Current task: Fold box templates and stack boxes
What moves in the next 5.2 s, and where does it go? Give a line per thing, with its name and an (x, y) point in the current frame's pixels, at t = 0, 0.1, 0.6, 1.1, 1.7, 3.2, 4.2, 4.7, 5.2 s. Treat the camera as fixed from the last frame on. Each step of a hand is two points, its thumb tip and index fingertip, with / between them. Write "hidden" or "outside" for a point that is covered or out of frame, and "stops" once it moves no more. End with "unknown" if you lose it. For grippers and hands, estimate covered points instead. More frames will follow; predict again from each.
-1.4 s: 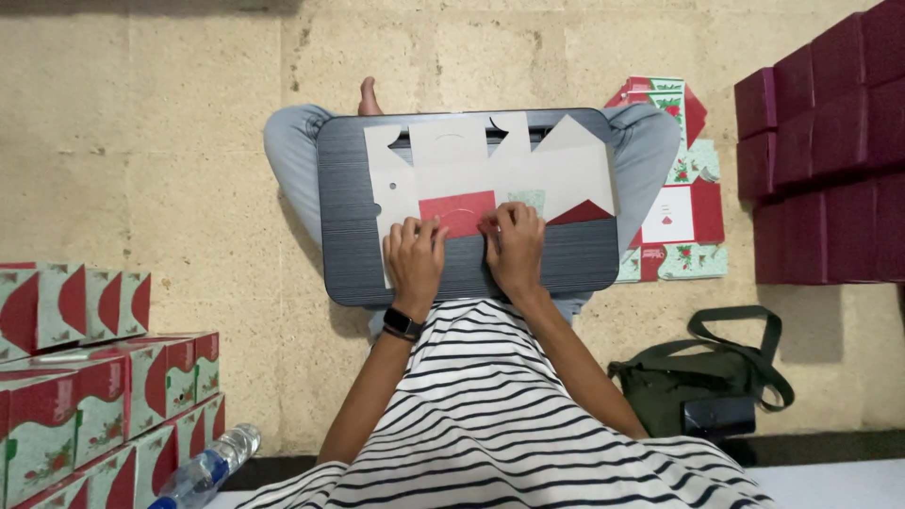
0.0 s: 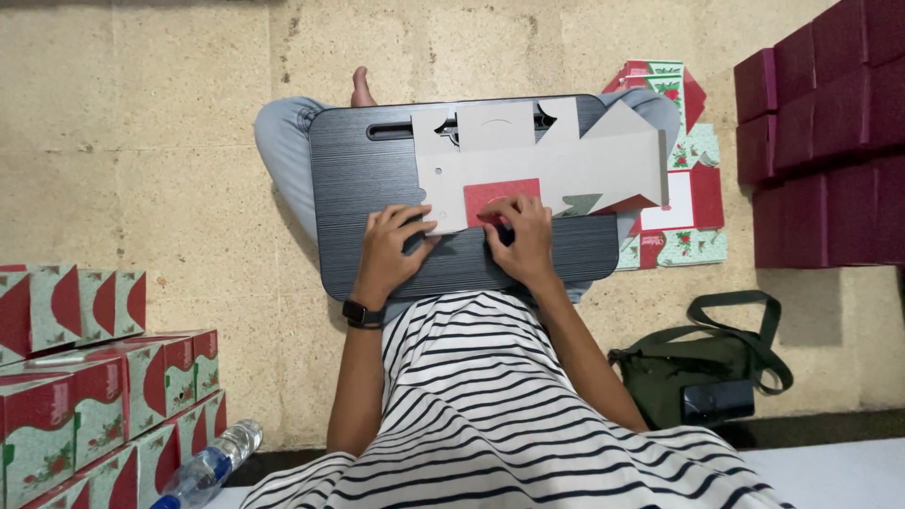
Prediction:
left hand: (433, 240)/(436, 226) (437, 226)/(428, 213) (437, 219)/(428, 206) (423, 215)/(425, 206) (425, 216)/(425, 208) (415, 188)/(397, 151) (429, 210)/(434, 186) (427, 216)/(435, 180) (431, 213)/(440, 174)
right hand: (485, 226)/(483, 216) (484, 226)/(479, 218) (450, 219)/(472, 217) (445, 212)/(473, 215) (443, 218)/(471, 217) (445, 249)/(453, 247) (451, 235)/(451, 217) (447, 202)/(441, 174) (447, 199)/(446, 169)

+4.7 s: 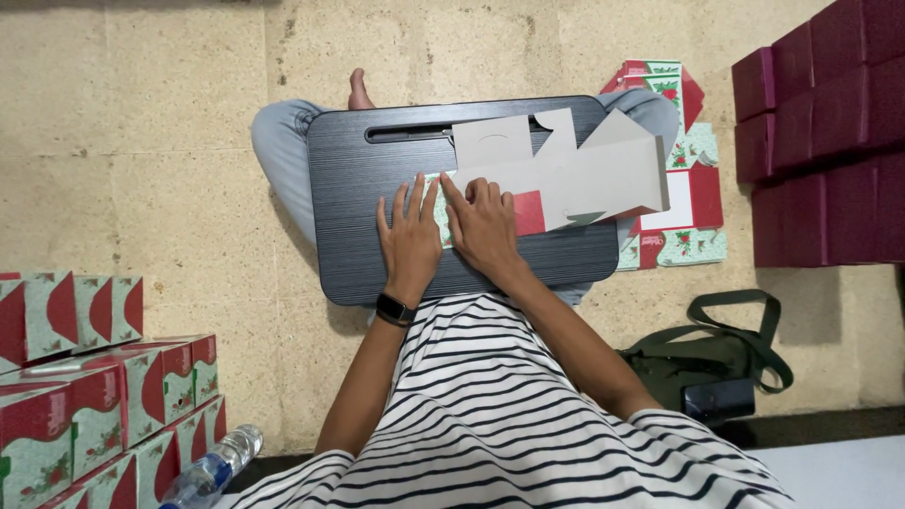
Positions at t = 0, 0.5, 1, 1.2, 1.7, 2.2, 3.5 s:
flat Christmas gift box template: (542, 180) (542, 176) (540, 178) (525, 183) (498, 204) (498, 202) (506, 194)
left hand: (428, 219)/(436, 183) (432, 216)/(441, 176) (444, 204)/(452, 171) (422, 209)/(436, 174) (398, 217)/(411, 187) (440, 225)/(410, 184) (432, 208)/(429, 173)
right hand: (448, 205)/(442, 176) (448, 202)/(447, 171) (447, 204)/(453, 172) (463, 205)/(460, 165) (480, 180)/(473, 127) (482, 179)/(461, 126) (459, 232)/(442, 186)

